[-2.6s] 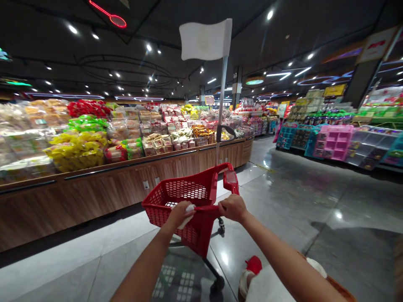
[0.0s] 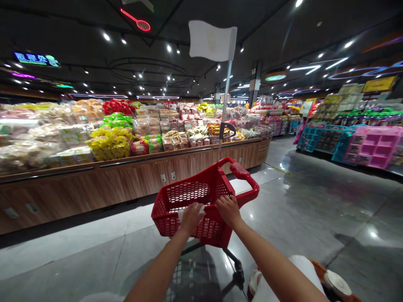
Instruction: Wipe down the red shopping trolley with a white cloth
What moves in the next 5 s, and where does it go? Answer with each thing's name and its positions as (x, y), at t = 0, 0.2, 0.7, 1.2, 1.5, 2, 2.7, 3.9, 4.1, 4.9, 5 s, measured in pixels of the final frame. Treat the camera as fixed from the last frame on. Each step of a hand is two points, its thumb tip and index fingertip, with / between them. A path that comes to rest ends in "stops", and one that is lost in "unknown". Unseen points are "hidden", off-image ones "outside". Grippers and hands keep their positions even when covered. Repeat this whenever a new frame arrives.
red shopping trolley: (198, 206) (198, 207) (198, 204) (199, 204) (198, 202) (201, 201) (205, 199) stops
white cloth: (191, 213) (200, 210) (182, 214) (176, 222) (165, 227) (184, 235) (181, 225) (187, 229) (195, 231) (201, 234) (202, 234)
left hand: (203, 213)/(203, 206) (210, 211)/(211, 204) (196, 214)/(196, 207) (181, 222)/(183, 213) (178, 225)/(179, 216) (182, 242)/(190, 229) (188, 233)/(190, 226) (190, 238)/(192, 225) (201, 236)/(203, 226) (210, 237)/(211, 227) (205, 233)/(207, 227)
right hand: (217, 204)/(218, 206) (217, 203)/(218, 205) (217, 202)/(218, 205) (220, 200)/(222, 202) (219, 199)/(216, 200) (216, 214)/(207, 203) (207, 228)/(208, 231) (211, 231)/(212, 233) stops

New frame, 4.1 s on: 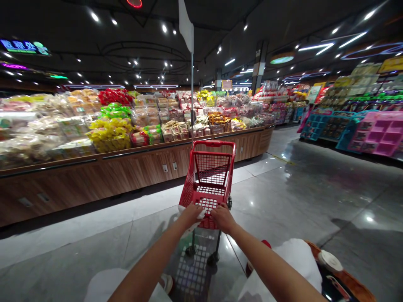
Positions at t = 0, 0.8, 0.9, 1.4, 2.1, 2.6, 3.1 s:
white cloth: (195, 216) (201, 219) (202, 219) (201, 219) (204, 219) stops
left hand: (201, 221)/(203, 212) (210, 221)/(211, 213) (205, 219)/(207, 213) (207, 222)/(210, 213) (206, 216)/(210, 213) (209, 219)/(210, 213) (201, 217)/(205, 217)
right hand: (211, 216)/(212, 218) (212, 216)/(211, 216) (213, 216)/(212, 217) (212, 220)/(210, 218) (215, 214)/(216, 217) (215, 216)/(214, 218) (231, 215)/(229, 218)

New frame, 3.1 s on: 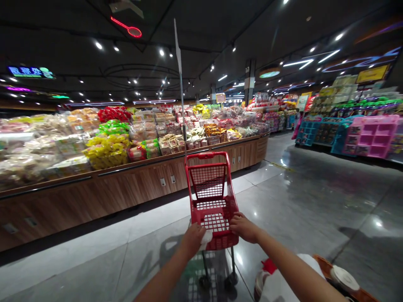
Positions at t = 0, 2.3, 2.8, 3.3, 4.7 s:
red shopping trolley: (212, 201) (186, 212) (188, 206) (199, 200) (208, 199)
white cloth: (205, 239) (145, 213) (141, 209) hidden (208, 203)
left hand: (201, 234)/(205, 234) (131, 224)/(143, 217) (143, 208)/(146, 203) unknown
right hand: (232, 230)/(231, 234) (227, 215)/(224, 214) (201, 228)/(194, 206) (187, 187)/(186, 188) (221, 197)/(223, 203)

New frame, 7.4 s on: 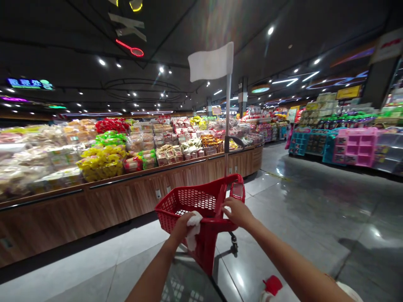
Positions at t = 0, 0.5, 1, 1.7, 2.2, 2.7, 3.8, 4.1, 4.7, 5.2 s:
red shopping trolley: (198, 214) (199, 217) (198, 221) (197, 222) (203, 218) (205, 218) (187, 226) (184, 223) (182, 221) (178, 219)
white cloth: (193, 228) (218, 230) (175, 243) (170, 270) (196, 265) hidden (189, 272) (191, 253) (201, 250) (186, 259)
left hand: (194, 225)/(197, 218) (225, 219)/(223, 217) (173, 237)/(177, 231) (168, 261)/(177, 250) (188, 266)/(196, 258) unknown
right hand: (222, 208)/(221, 212) (226, 213)/(229, 219) (237, 203)/(241, 210) (219, 225)/(211, 215) (203, 247)/(199, 249) (207, 257)/(207, 253) (207, 246)/(203, 246) (209, 245)/(204, 245) (206, 247)/(201, 243) (200, 251)/(201, 250)

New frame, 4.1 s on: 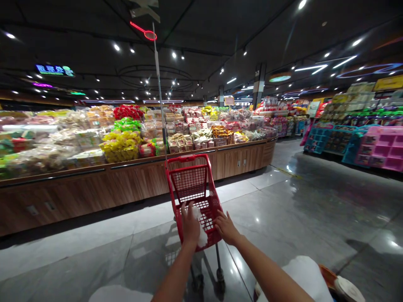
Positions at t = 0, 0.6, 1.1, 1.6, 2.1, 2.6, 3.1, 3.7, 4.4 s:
white cloth: (200, 229) (208, 228) (195, 234) (183, 237) (184, 238) (201, 235) (192, 225) (190, 213) (181, 209)
left hand: (194, 219)/(195, 205) (210, 233)/(209, 224) (202, 236)/(200, 229) (188, 240)/(192, 234) (186, 240)/(192, 235) (201, 238)/(206, 233) (193, 230)/(197, 226) (189, 213)/(192, 212) (183, 210)/(185, 208)
right hand: (216, 225)/(211, 224) (213, 226)/(209, 223) (208, 228)/(208, 228) (209, 227)/(209, 227) (210, 227)/(211, 228) (213, 228)/(211, 233) (214, 223)/(213, 229) (223, 237)/(227, 244) (221, 221)/(222, 225)

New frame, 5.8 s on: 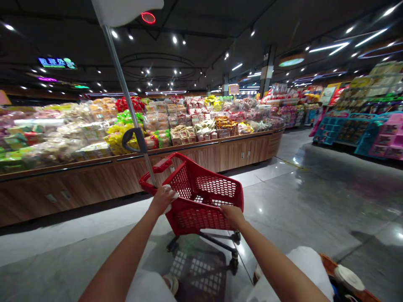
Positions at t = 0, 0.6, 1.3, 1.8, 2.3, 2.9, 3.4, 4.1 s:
red shopping trolley: (198, 195) (201, 198) (215, 191) (217, 192) (215, 189) (214, 187) (213, 187) (207, 190)
white cloth: (170, 198) (172, 198) (174, 184) (183, 184) (195, 188) (196, 191) (200, 191) (201, 201)
left hand: (174, 197)/(176, 195) (173, 200)/(181, 197) (183, 193)/(189, 187) (187, 178)/(191, 174) (203, 172)/(201, 177) (204, 177)/(203, 179) (204, 173)/(205, 168) (206, 178)/(208, 182)
right hand: (221, 209)/(222, 212) (230, 204)/(230, 207) (191, 185)/(193, 187) (225, 190)/(226, 193) (226, 185)/(223, 179) (218, 188)/(216, 182) (221, 190)/(218, 184) (219, 189)/(215, 185)

